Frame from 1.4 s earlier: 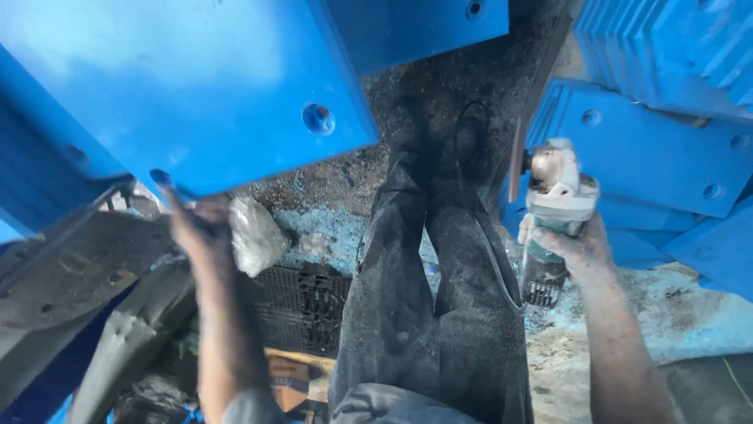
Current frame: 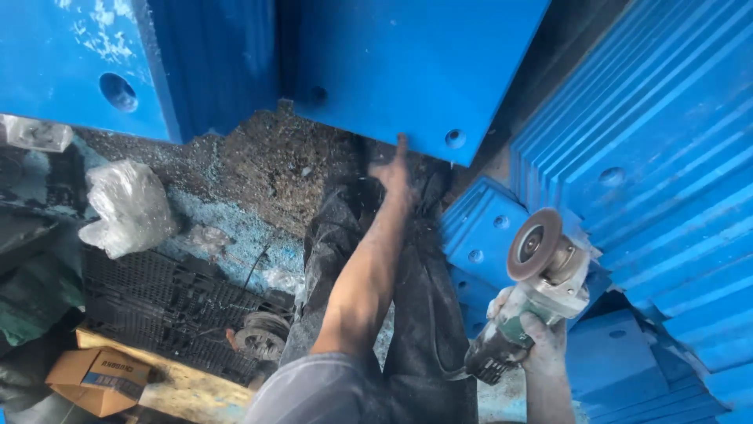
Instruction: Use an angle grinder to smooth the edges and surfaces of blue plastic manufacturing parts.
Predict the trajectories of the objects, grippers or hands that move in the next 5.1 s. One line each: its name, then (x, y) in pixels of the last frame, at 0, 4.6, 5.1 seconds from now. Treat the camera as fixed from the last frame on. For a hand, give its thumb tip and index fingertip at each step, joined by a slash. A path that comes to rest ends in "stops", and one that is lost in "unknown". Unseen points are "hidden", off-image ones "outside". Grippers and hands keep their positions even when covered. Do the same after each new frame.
angle grinder: (535, 294) (418, 167) (420, 165)
blue plastic plate with corner holes: (412, 53) (521, 59) (521, 59)
right hand: (530, 318)/(520, 286) (409, 188)/(414, 149) (409, 195)/(417, 148)

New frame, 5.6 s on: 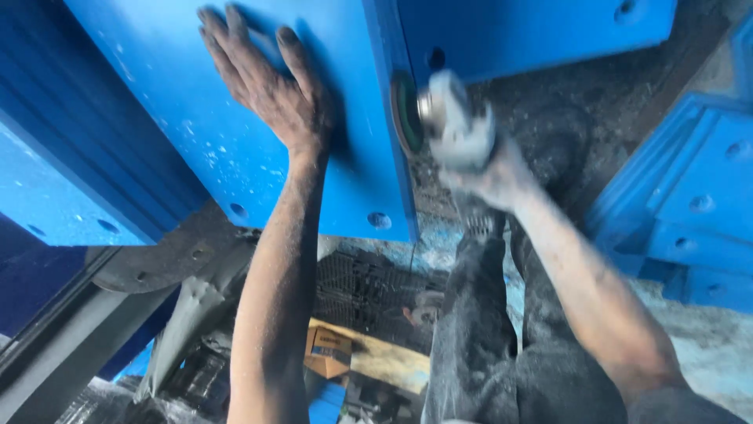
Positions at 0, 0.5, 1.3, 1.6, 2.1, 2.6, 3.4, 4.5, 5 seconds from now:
angle grinder: (456, 141) (450, 122) (453, 12) outside outside (458, 247) (553, 262) (622, 242) (575, 223)
blue plastic plate with corner holes: (271, 94) (255, 74) (241, 51) (246, 53) (250, 59) (278, 141) hidden (306, 110) (287, 100)
left hand: (286, 35)/(231, 9) (297, 52)/(234, 20) (320, 66)/(246, 36) (322, 70)/(248, 39) (314, 67)/(244, 37) (291, 104)/(251, 72) unknown
right hand: (444, 181)/(456, 119) (432, 161)/(439, 105) (430, 55)/outside (420, 6)/outside outside (453, 277)/(457, 225) (542, 274)/(549, 239) (593, 262)/(597, 225) (571, 269)/(580, 204)

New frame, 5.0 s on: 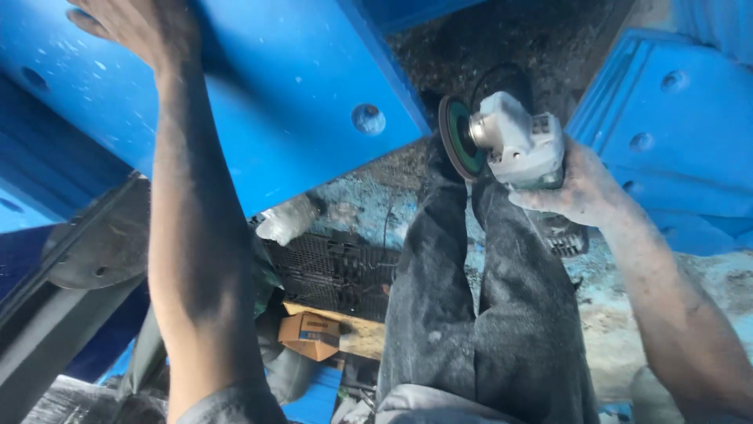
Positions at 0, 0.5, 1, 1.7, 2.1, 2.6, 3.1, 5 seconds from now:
angle grinder: (520, 159) (515, 172) (504, 162) (487, 160) (414, 20) outside outside (524, 184)
blue plastic plate with corner holes: (224, 71) (236, 78) (230, 76) (216, 61) (208, 60) (213, 54) (183, 5) (186, 124)
left hand: outside outside (168, 2)/outside outside outside outside outside (358, 126)/(338, 76)
right hand: (517, 207)/(525, 140) (508, 211)/(514, 144) (500, 197)/(502, 136) (472, 186)/(478, 125) (402, 70)/(406, 14) (372, 14)/outside (378, 9)/outside (507, 207)/(504, 168)

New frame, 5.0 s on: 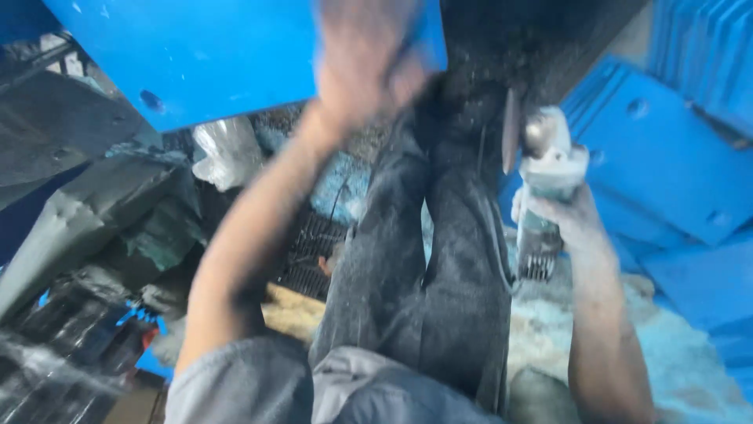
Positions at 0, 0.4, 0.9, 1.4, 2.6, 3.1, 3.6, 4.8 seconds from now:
angle grinder: (546, 188) (564, 197) (645, 186) (605, 199) (578, 182) (512, 169) (486, 158) outside
blue plastic plate with corner holes: (247, 35) (275, 55) outside outside (284, 26) (294, 3) outside outside
left hand: (426, 94)/(432, 36) (473, 11)/outside outside (397, 166)/(396, 134) outside unknown
right hand: (529, 206)/(527, 171) (555, 217)/(560, 181) (655, 198)/(631, 189) (612, 210)/(592, 198) (563, 197)/(558, 156) (499, 191)/(525, 145) (477, 183)/(488, 143) outside

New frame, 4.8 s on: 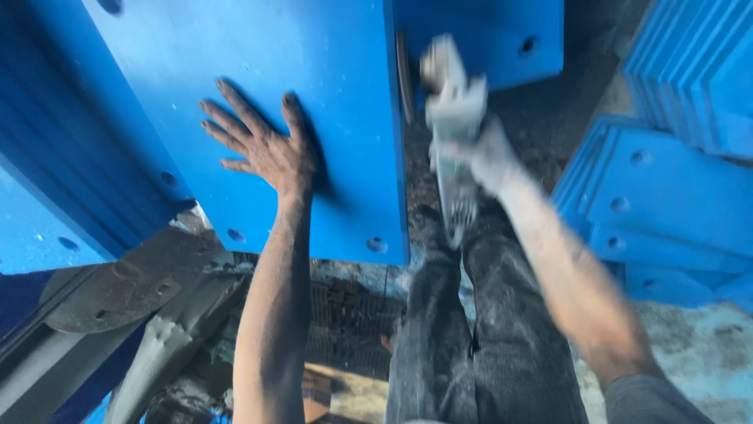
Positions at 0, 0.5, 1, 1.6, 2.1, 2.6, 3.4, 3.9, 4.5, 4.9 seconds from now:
angle grinder: (451, 130) (496, 257) (559, 222) (578, 181) (616, 203) (640, 242) (708, 247) (694, 239) (666, 230) (541, 263)
blue plastic plate with corner holes: (271, 106) (272, 132) (190, 113) outside (287, 50) outside (430, 8) (420, 17) (230, 183) (230, 183)
wet blue plastic plate with corner holes: (35, 230) (35, 230) (35, 230) (35, 230) (35, 230) hidden hidden hidden hidden (110, 226)
left hand: (292, 102)/(224, 86) (295, 108)/(224, 93) (383, 43)/outside (412, 88)/(401, 79) outside outside (561, 46)/(582, 29) (520, 65)/(535, 39) (285, 241)/(249, 235) (166, 203)/(100, 208)
right hand: (436, 150)/(440, 117) (490, 272)/(482, 241) (553, 240)/(543, 205) (581, 198)/(559, 183) (621, 222)/(591, 197) (651, 260)/(614, 225) (732, 280)/(670, 239) (717, 269)/(657, 241) (671, 248)/(630, 242) (556, 276)/(534, 259)

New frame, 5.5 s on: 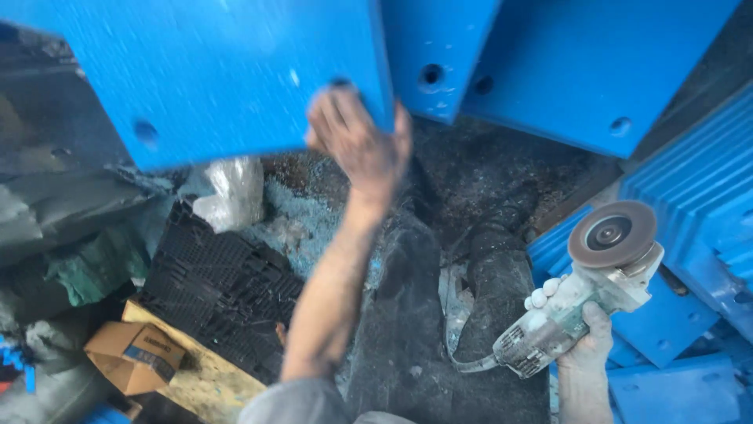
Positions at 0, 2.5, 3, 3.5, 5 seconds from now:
angle grinder: (582, 292) (473, 235) (465, 223) (448, 232) (473, 151)
wet blue plastic plate with corner holes: (229, 59) hidden (432, 41) hidden outside
right hand: (596, 309)/(567, 286) (463, 254)/(470, 221) (454, 237)/(461, 202) (438, 246)/(444, 217) (459, 162)/(468, 131)

